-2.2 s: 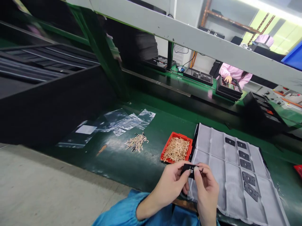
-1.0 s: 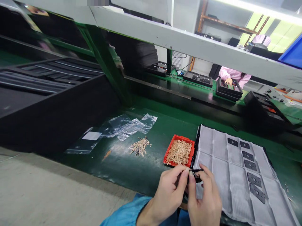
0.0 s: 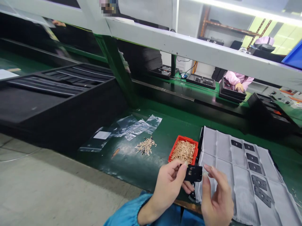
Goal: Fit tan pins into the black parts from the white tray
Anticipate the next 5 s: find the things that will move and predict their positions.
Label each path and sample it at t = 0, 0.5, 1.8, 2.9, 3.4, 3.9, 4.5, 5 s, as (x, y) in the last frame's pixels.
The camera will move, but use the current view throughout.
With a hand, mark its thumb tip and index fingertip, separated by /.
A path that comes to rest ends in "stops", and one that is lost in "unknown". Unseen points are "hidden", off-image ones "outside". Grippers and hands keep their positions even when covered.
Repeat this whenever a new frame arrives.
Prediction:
black plastic plate: (193, 173) (193, 180) (196, 190) hidden hidden hidden hidden hidden
tan pin: hidden hidden hidden hidden hidden (146, 147) (151, 157) (163, 154)
left hand: (191, 162)/(188, 172) (184, 178)/(193, 182) (191, 197)/(196, 194) (169, 152)/(166, 142) (141, 144)/(138, 142) (147, 146)/(147, 152) (153, 157)/(152, 158) (160, 153)/(161, 154)
right hand: (205, 178)/(210, 168) (202, 179)/(203, 175) (209, 192)/(221, 190) unknown

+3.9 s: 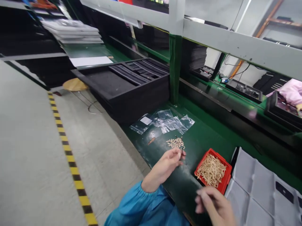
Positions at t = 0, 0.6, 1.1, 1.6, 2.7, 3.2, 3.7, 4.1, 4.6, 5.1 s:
black plastic plate: outside outside outside outside outside (218, 195) (222, 194) (222, 197) (228, 205) (228, 204)
tan pin: (182, 153) (187, 169) (198, 171) hidden hidden (238, 183) (232, 195) (231, 197) hidden hidden
left hand: (183, 154)/(180, 157) (190, 172)/(186, 169) (196, 169)/(197, 171) unknown
right hand: (206, 193)/(201, 193) (190, 171)/(185, 177) (197, 174)/(192, 178) (223, 188)/(222, 176) outside (233, 198)/(238, 188) (235, 201)/(232, 198) (233, 203)/(228, 201) (229, 211)/(228, 201) (236, 210)/(241, 197)

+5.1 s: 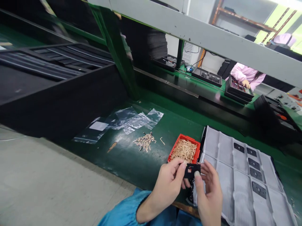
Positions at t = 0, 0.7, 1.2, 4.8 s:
black plastic plate: (192, 171) (191, 178) (190, 181) (197, 192)
left hand: (187, 162)/(188, 171) (188, 168)/(190, 175) (187, 185)/(194, 185) (195, 195)/(201, 198)
right hand: (197, 172)/(204, 162) (200, 178)/(206, 171) (200, 179)/(211, 169) unknown

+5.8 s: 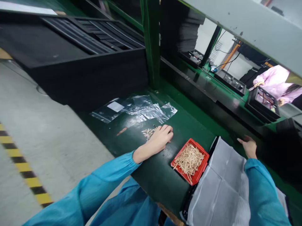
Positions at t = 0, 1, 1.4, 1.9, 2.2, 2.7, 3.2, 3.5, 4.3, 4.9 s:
black plastic plate: (250, 173) (250, 173) (250, 173) (250, 173) (250, 173) (252, 174) (245, 177) (205, 177) (196, 181) (195, 183)
tan pin: (183, 161) (213, 202) (195, 188) (191, 191) (189, 192) (202, 184) (212, 178) (216, 175) (205, 182) hidden
left hand: (170, 137)/(170, 141) (209, 206)/(216, 211) (192, 192)/(201, 185) (177, 139)/(176, 145) (196, 195)/(198, 147) (191, 177)/(197, 154) (202, 176)/(202, 160) (214, 179)/(210, 179) (203, 189)/(203, 188) (200, 190)/(204, 190)
right hand: (244, 130)/(247, 130) (217, 210)/(204, 219) (202, 187)/(190, 196) (196, 171)/(193, 164) (200, 182)/(185, 180) (262, 173)/(264, 171) (249, 178)/(258, 176) (209, 186)/(219, 179) (209, 187)/(207, 187) (207, 188)/(205, 189)

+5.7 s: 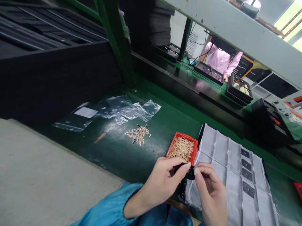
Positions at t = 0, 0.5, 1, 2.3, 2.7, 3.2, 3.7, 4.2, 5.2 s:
black plastic plate: (186, 171) (196, 172) (200, 175) (204, 192) (212, 201) outside (220, 213) (229, 215) hidden
left hand: (189, 164)/(187, 177) (195, 163)/(193, 174) (198, 166)/(191, 174) (192, 170)/(185, 182) (181, 188)/(194, 192) (189, 205)/(200, 206) (193, 201)/(198, 210) (196, 207)/(202, 201) (127, 138)/(131, 140)
right hand: (197, 172)/(194, 174) (200, 173)/(206, 159) (203, 176)/(208, 165) (202, 187)/(213, 184) (199, 188)/(205, 175) (216, 210)/(272, 224) (215, 210)/(202, 211) (209, 211)/(212, 207) (223, 112)/(225, 111)

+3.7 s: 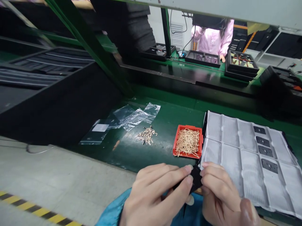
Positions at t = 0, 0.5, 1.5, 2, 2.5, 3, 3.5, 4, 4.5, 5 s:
black plastic plate: (193, 179) (200, 181) hidden hidden hidden hidden hidden hidden hidden hidden
tan pin: hidden hidden hidden hidden (143, 127) (142, 142) (150, 143) (161, 148) (194, 152) hidden
left hand: (187, 178)/(193, 185) (188, 182)/(195, 176) (135, 140)/(139, 141) (148, 127)/(150, 128) (150, 124)/(148, 127) (134, 136)/(141, 139) (136, 136)/(145, 127) (148, 135)/(154, 143) (188, 150)/(192, 137) (188, 143)/(185, 130)
right hand: (215, 185)/(199, 186) (208, 186)/(208, 181) (221, 93)/(223, 91) unknown

